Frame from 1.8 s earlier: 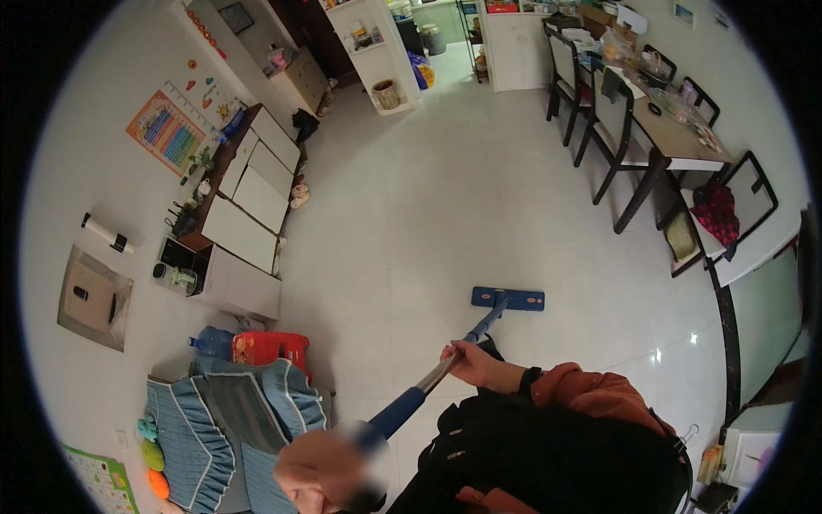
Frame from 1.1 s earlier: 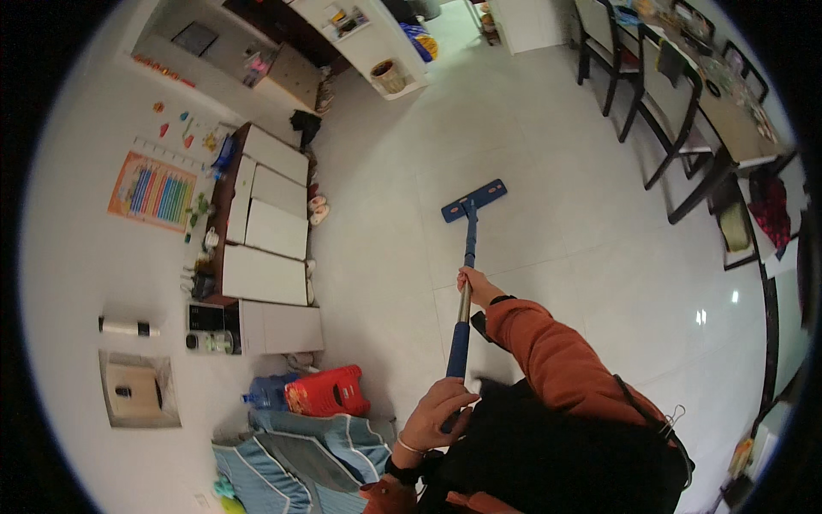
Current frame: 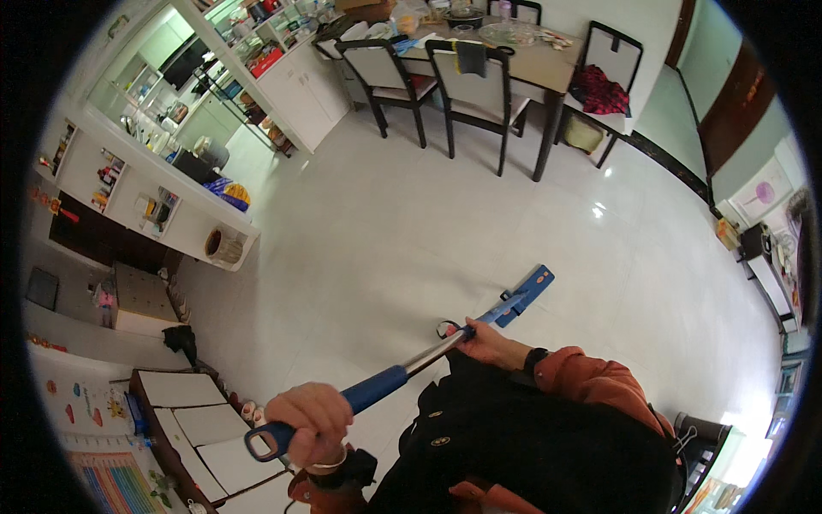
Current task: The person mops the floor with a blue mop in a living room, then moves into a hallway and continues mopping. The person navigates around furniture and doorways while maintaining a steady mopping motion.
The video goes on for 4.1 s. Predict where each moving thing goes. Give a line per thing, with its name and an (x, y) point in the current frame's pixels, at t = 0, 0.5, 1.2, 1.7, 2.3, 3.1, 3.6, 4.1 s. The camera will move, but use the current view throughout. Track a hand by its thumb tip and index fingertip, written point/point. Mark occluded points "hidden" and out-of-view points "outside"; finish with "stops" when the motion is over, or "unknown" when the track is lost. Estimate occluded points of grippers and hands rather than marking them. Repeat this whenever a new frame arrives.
blue flat mop: (465, 333) (334, 259) (413, 246) (471, 229) (372, 152) (423, 127) (392, 130) (417, 144)
left hand: (316, 438)/(313, 436) (160, 333)/(175, 327) (230, 248)/(230, 244) (342, 201)/(340, 198) (233, 139)/(233, 152) (376, 147)/(371, 145) (288, 122)/(286, 124) (277, 126)/(281, 127)
right hand: (468, 318)/(456, 327) (335, 299)/(334, 310) (425, 259)/(413, 263) (492, 248)/(487, 249) (364, 201)/(362, 203) (434, 142)/(432, 146) (400, 162)/(398, 165) (418, 179)/(418, 182)

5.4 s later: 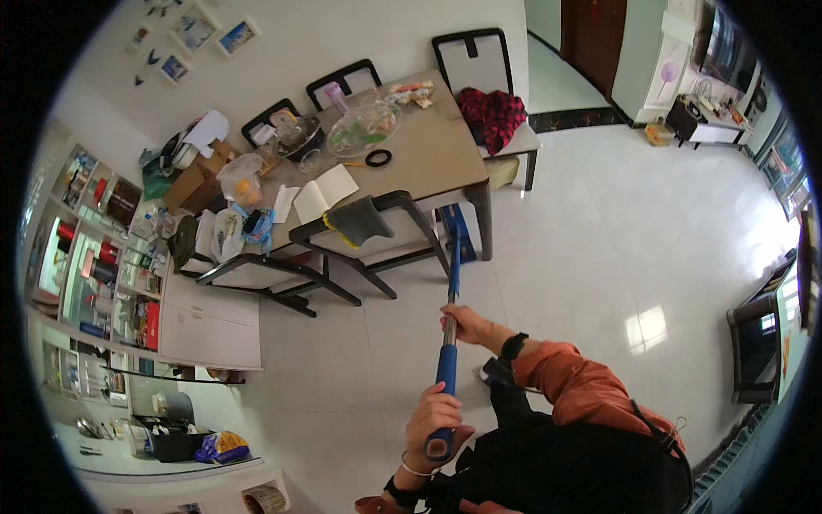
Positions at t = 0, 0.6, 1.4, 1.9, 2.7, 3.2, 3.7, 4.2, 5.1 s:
blue flat mop: (451, 315) (408, 492) (365, 340) (332, 390) (316, 441) (349, 345) (381, 350) (345, 459) (192, 327)
left hand: (475, 425)/(458, 425) outside (374, 476)/(368, 463) outside outside (153, 476)/(158, 463) (262, 466)/(251, 466) outside (148, 328)/(148, 339)
right hand: (442, 308)/(444, 312) (414, 435)/(415, 442) (381, 330)/(386, 335) (358, 372)/(361, 377) (341, 403)/(342, 407) (370, 344)/(372, 356) (405, 332)/(408, 341) (373, 419)/(377, 424) (390, 215)/(379, 200)

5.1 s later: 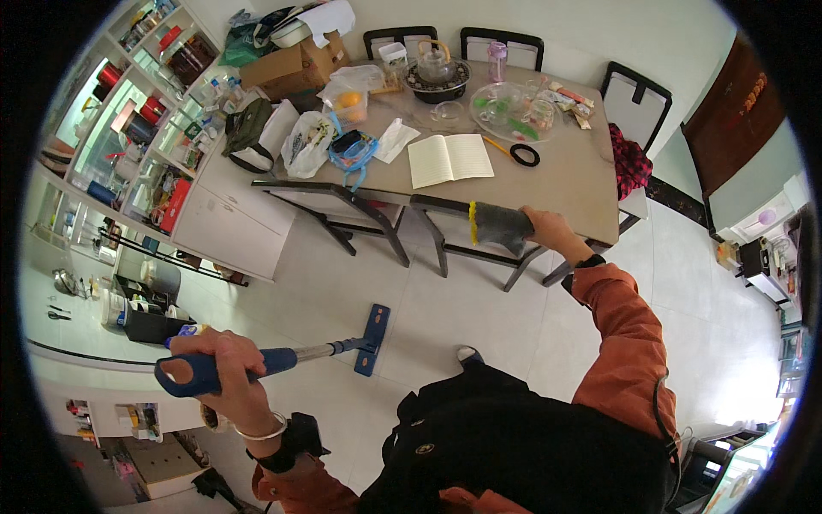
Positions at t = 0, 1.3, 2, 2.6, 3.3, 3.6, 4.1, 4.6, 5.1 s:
blue flat mop: (312, 352) (207, 400) (209, 413) (365, 328) (379, 317) (365, 426) (386, 359) (367, 364) (344, 459)
black-framed dining chair with gray cloth: (488, 236) (513, 273) (523, 260) stops
left hand: (219, 334)/(216, 348) (171, 400)/(160, 403) (187, 432)/(168, 426) (221, 435)/(210, 427) (286, 457)/(290, 444) outside outside (273, 508)/(273, 506) outside
right hand: (531, 236)/(526, 214) (578, 292)/(581, 278) (524, 316)/(530, 299) (379, 307)/(376, 314) (383, 313)/(386, 318) (371, 395)/(375, 399) (394, 321)/(398, 325) (380, 356)/(382, 357) (353, 416)/(358, 418)

